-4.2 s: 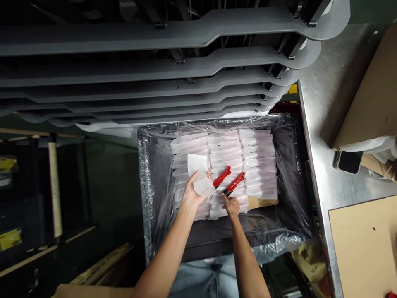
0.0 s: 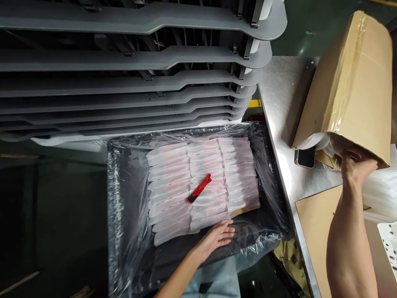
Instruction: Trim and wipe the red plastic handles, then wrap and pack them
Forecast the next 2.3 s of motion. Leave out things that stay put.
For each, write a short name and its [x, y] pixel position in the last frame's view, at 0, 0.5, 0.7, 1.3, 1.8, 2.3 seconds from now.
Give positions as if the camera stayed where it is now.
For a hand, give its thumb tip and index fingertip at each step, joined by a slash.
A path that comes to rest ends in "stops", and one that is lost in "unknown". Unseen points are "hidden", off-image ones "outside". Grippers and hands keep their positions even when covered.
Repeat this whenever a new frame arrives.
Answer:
white wrapping sleeve: hidden hidden hidden [216, 217] [202, 218] [157, 209]
left hand: [229, 223]/[233, 223] [227, 225]/[232, 224] [228, 224]/[233, 223] [219, 220]/[219, 229] [206, 220]/[206, 223] [161, 208]/[163, 207]

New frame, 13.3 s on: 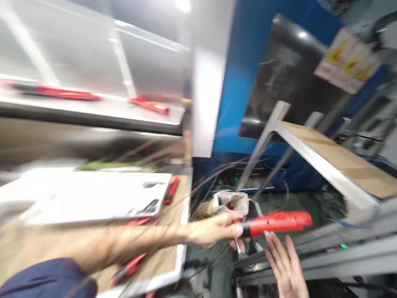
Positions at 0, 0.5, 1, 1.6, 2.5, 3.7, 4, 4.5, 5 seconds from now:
red and black plastic handle: [273, 224] outside outside outside outside outside outside outside outside
small metal nippers: hidden hidden [109, 248] [86, 252] [28, 263] outside outside outside outside
left hand: [247, 236]/[247, 236] outside outside outside outside outside/[9, 229] outside/[16, 231] outside outside/[23, 233]
right hand: [275, 278]/[287, 237] outside/[145, 288] [126, 242]/[127, 247] [114, 255]/[124, 255] [54, 262]/[62, 276] outside outside outside outside

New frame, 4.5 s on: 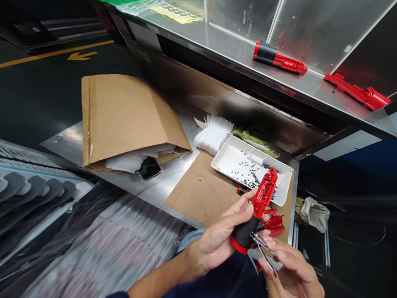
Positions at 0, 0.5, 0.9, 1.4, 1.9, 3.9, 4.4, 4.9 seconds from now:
small metal nippers: [264, 250] [264, 252] [270, 258] [264, 249] [273, 256] hidden hidden hidden
left hand: [256, 207]/[260, 191] [259, 209]/[260, 193] [257, 206]/[260, 192] [256, 207]/[260, 190] [259, 209]/[266, 195] [268, 216]/[267, 196] [265, 213]/[267, 197] [266, 214]/[267, 196]
right hand: [264, 259]/[274, 259] [267, 258]/[275, 259] [274, 271]/[282, 276] [265, 254]/[276, 256] [275, 270]/[286, 274] unknown

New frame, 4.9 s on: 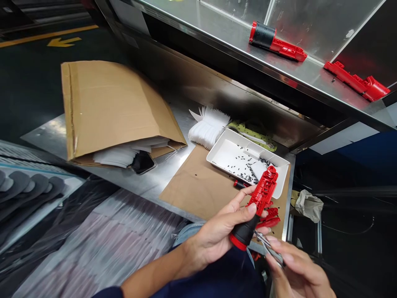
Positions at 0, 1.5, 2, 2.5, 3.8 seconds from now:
red and black plastic handle: [256, 208] [245, 199] [235, 193] [247, 188] [235, 214]
small metal nippers: hidden [269, 212] [251, 205] [232, 197] hidden
left hand: [260, 207]/[262, 189] [240, 189]/[253, 191] [229, 183]/[247, 196] [217, 164]/[246, 175] [259, 191]/[262, 205]

